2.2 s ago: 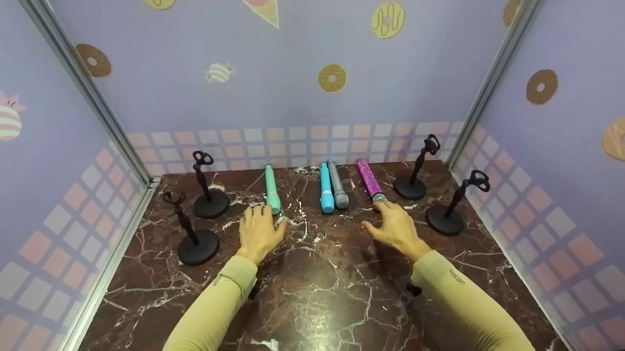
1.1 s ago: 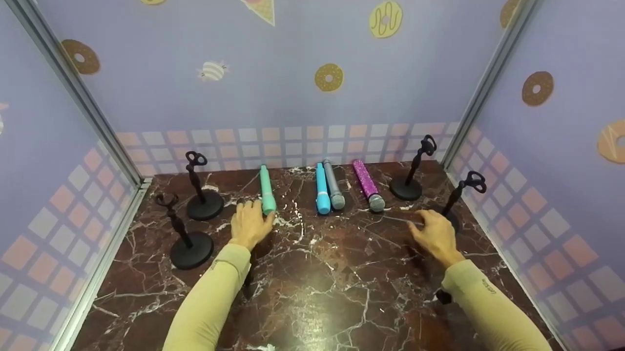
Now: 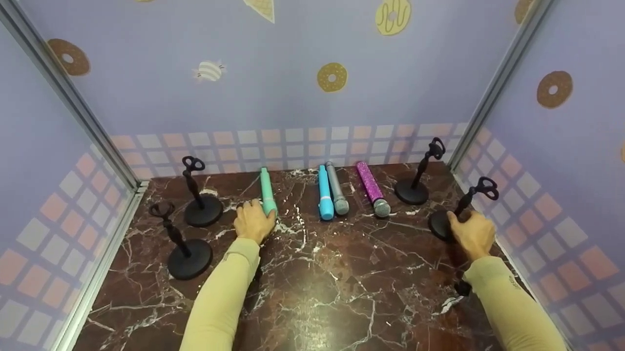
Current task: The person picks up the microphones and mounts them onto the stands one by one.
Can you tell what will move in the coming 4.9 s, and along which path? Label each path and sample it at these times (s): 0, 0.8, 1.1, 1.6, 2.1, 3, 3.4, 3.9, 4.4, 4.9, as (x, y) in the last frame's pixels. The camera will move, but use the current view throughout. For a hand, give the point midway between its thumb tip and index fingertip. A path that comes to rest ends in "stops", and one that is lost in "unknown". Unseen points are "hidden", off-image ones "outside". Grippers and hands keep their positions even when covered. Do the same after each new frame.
mint green microphone: (268, 192) (268, 193) (271, 196) (273, 201) (273, 208) (278, 216) (279, 216) (280, 220) (279, 218) (280, 215)
black microphone stand: (459, 209) (459, 209) (458, 211) (453, 215) (450, 221) (448, 223) (448, 224) (442, 225) (430, 228) (411, 232)
left hand: (263, 203) (271, 213) (273, 216) (275, 222) (278, 229) (280, 220) (280, 224) (282, 222) (279, 215) (282, 212)
right hand: (452, 212) (452, 211) (450, 213) (446, 219) (442, 224) (444, 216) (443, 216) (437, 219) (423, 221) (402, 222)

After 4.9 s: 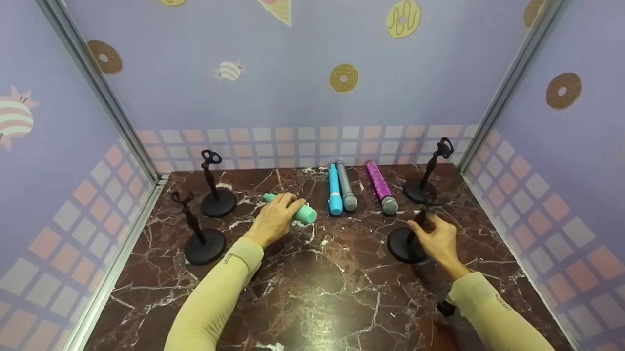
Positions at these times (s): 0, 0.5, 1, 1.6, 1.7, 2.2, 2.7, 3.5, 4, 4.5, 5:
mint green microphone: (291, 208) (298, 207) (306, 204) (313, 195) (315, 194) (325, 194) (332, 189) (340, 204) (339, 203) (338, 202) (338, 209)
black microphone stand: (417, 226) (406, 230) (403, 231) (381, 234) (376, 234) (353, 239) (341, 242) (333, 241) stops
left hand: (293, 204) (301, 203) (309, 201) (310, 189) (313, 189) (328, 187) (334, 185) (340, 200) (337, 201) (340, 203) (341, 209)
right hand: (409, 218) (397, 216) (401, 211) (378, 212) (373, 213) (348, 219) (335, 223) (327, 221) stops

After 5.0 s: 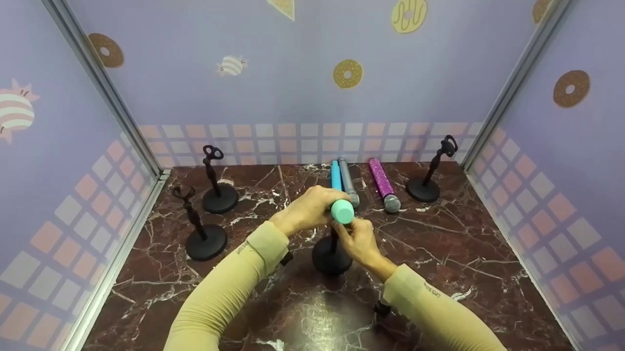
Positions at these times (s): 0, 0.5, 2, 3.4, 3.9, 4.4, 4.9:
left hand: (343, 206) (343, 208) (329, 225) (335, 227) stops
right hand: (331, 221) (328, 219) (337, 244) (331, 250) (330, 252) stops

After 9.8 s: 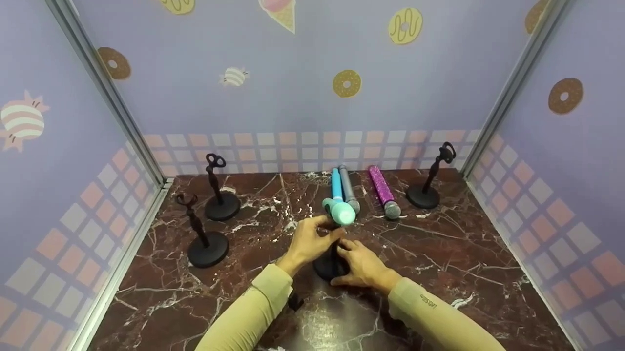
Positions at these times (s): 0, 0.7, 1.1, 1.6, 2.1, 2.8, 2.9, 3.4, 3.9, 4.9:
mint green microphone: (339, 211) (340, 210) (340, 206) (340, 204) (341, 200) stops
right hand: (330, 261) (333, 253) (333, 233) (332, 229) stops

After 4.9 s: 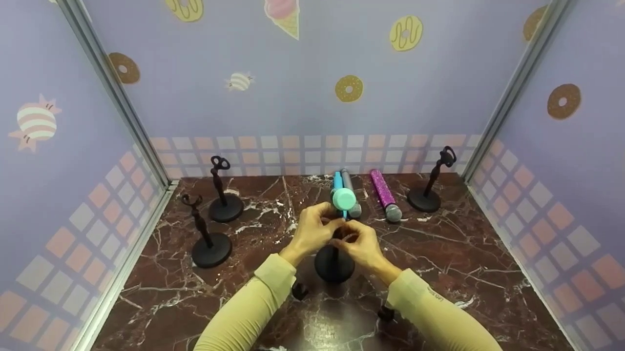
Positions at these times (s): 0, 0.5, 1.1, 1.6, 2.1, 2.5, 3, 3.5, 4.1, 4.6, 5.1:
left hand: (339, 215) (339, 215) (339, 215) (339, 215) (338, 215) (337, 214) (337, 215) (337, 214) (336, 213) (333, 221) (325, 245)
right hand: (329, 232) (329, 233) (332, 231) (333, 234) (330, 235) (329, 234) (331, 234) (330, 232) (328, 232) (334, 232) (339, 250)

